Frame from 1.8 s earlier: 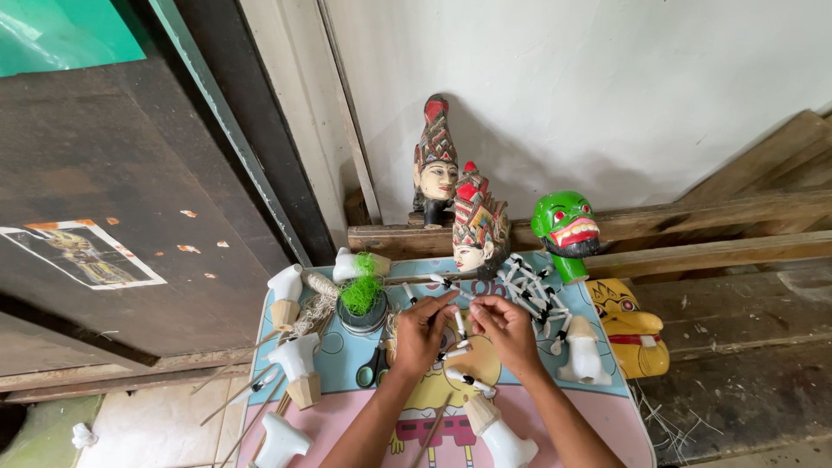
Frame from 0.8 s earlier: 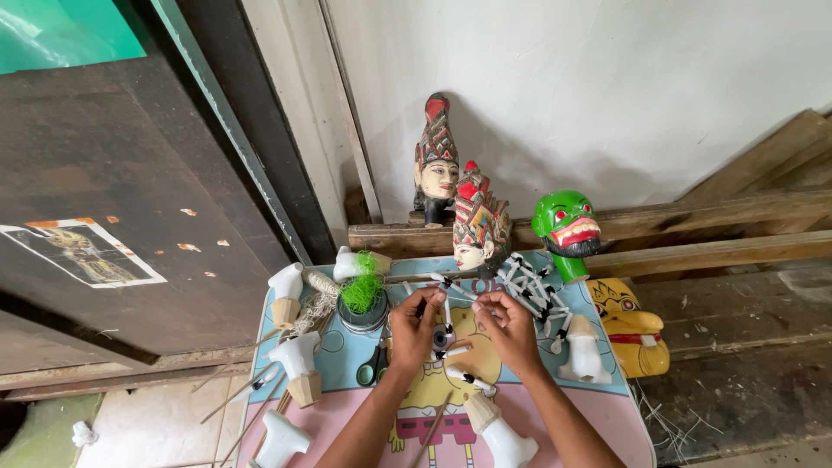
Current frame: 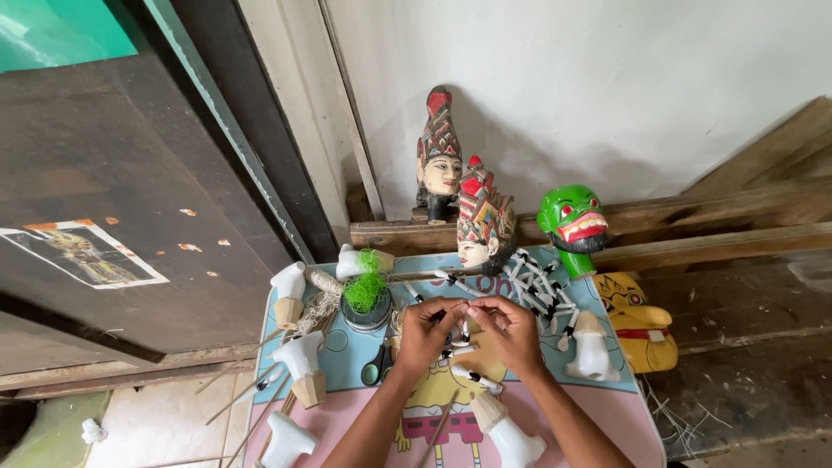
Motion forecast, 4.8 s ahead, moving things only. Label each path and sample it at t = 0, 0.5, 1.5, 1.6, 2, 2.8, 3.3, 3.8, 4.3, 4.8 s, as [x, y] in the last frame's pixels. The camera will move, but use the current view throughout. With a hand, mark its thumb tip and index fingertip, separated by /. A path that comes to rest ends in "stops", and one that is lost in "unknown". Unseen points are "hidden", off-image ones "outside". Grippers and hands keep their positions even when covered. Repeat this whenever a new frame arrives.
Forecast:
left hand: [468, 305]/[472, 305] [469, 317]/[473, 306] [470, 304]/[474, 303] [470, 302]/[474, 302] [465, 296]/[469, 298] [456, 292]/[461, 297] [453, 292]/[458, 296] [456, 296]/[449, 280] [459, 298]/[461, 302] [458, 296]/[458, 300]

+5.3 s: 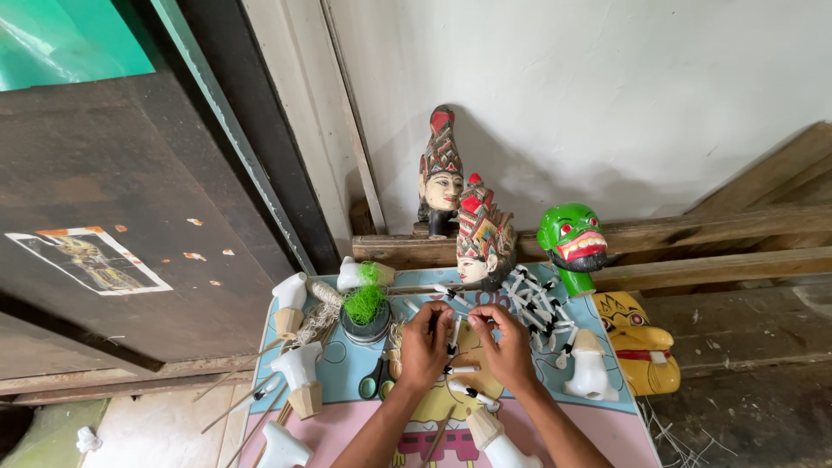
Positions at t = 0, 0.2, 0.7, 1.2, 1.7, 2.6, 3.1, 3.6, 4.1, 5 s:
left hand: [450, 312]/[451, 315] [449, 311]/[450, 314] [464, 323]/[465, 320] [460, 317]/[464, 324] [462, 319]/[465, 307] [465, 324]/[467, 318] [465, 324]/[467, 321] [462, 323]/[463, 320] [464, 321]/[465, 321] [466, 326]/[468, 314]

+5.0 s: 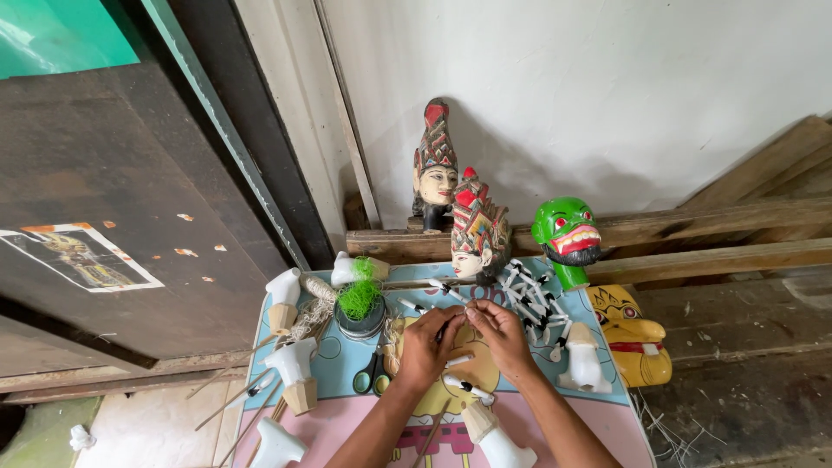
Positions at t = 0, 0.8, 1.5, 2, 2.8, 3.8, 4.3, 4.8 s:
white puppet arm piece with black band and string: hidden hidden [452, 328] [454, 325] [459, 323] [462, 323] [409, 341] hidden
left hand: [461, 320]/[463, 308] [459, 320]/[460, 310] [447, 308]/[452, 310] [447, 306]/[455, 302] [445, 305]/[459, 299] [449, 321]/[457, 320] [443, 334]/[463, 334] [437, 311]/[445, 320]
right hand: [470, 313]/[464, 309] [466, 317]/[461, 314] [465, 316]/[459, 319] [478, 307]/[477, 303] [463, 319]/[478, 282] [469, 312]/[476, 288] [474, 311]/[481, 288] [471, 311]/[465, 297]

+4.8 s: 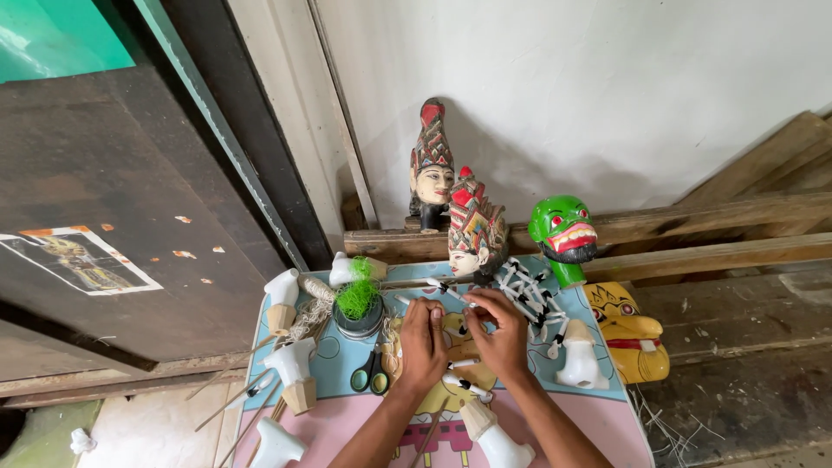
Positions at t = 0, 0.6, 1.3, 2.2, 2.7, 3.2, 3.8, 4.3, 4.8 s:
short white puppet arm segment with black band: [460, 363] [460, 363] [460, 363] [460, 363] [460, 363] [460, 363] [462, 363] [447, 307] [455, 309]
left hand: [434, 310]/[443, 319] [437, 306]/[440, 315] [458, 313]/[457, 314] [450, 311]/[451, 319] [453, 313]/[449, 322] [455, 313]/[453, 320] [471, 369]/[463, 357] [450, 311]/[448, 297] [466, 320]/[459, 309]
right hand: [469, 309]/[462, 295] [464, 318]/[458, 297] [468, 306]/[464, 306] [455, 317]/[453, 298] [462, 311]/[456, 312] [463, 310]/[456, 308] [476, 304]/[472, 301] [484, 298]/[481, 298] [470, 306]/[471, 307]

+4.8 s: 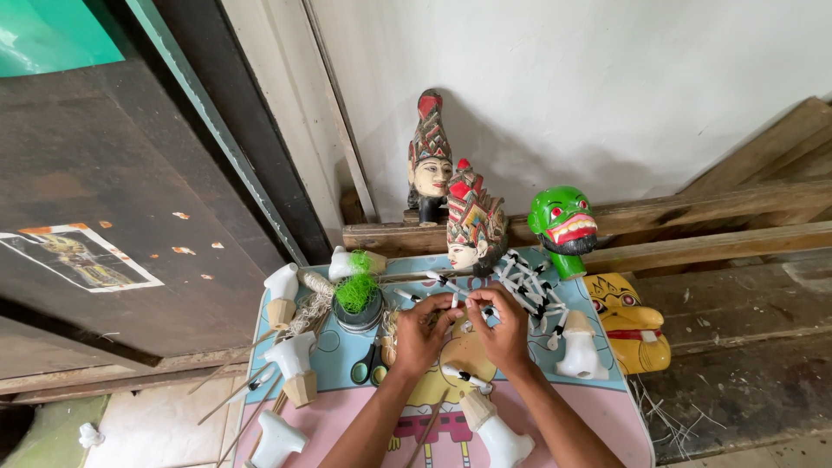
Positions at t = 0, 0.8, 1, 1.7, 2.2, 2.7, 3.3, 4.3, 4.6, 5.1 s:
short white puppet arm segment with black band: [454, 300] [453, 299] [456, 310] hidden hidden [464, 339] stops
white puppet forearm with hand and black cuff: [465, 376] [465, 376] [465, 376] [469, 376] [470, 344] [451, 301] [453, 302] [435, 295] stops
left hand: [465, 312]/[458, 301] [459, 310]/[456, 299] [464, 314]/[461, 302] [474, 383]/[473, 370] [471, 353]/[481, 342] [447, 303]/[459, 287] [451, 305]/[461, 302] [439, 299]/[450, 296] stops
right hand: [469, 298]/[471, 298] [471, 297]/[471, 297] [477, 293]/[478, 294] [481, 291]/[481, 292] [484, 289]/[484, 290] [490, 286]/[488, 286] [477, 295]/[477, 293] [468, 297]/[469, 299] [465, 301]/[464, 302] [462, 303]/[461, 302]

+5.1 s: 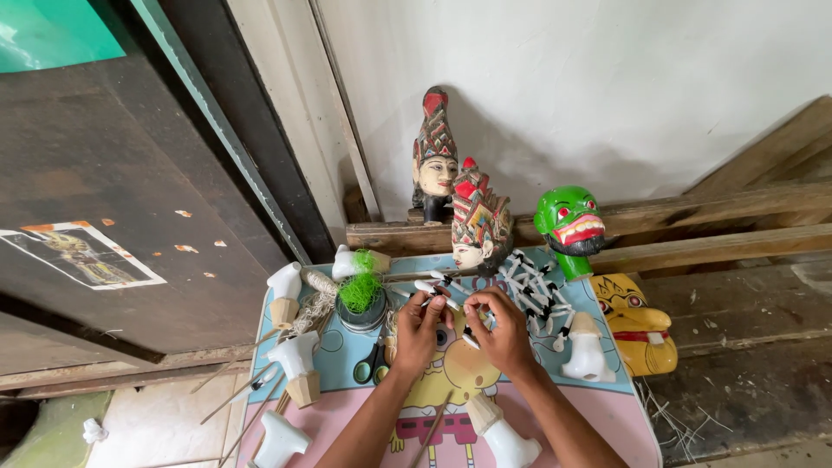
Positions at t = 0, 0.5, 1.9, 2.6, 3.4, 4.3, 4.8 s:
white puppet forearm with hand and black cuff: [437, 292] [436, 292] [441, 293] [443, 294] [443, 294] [461, 296] [467, 292]
left hand: [441, 295]/[452, 297] [440, 295]/[452, 299] [444, 297]/[451, 303] [446, 297]/[452, 307] [445, 297]/[450, 304] [467, 313]/[463, 300] [462, 308]/[467, 301]

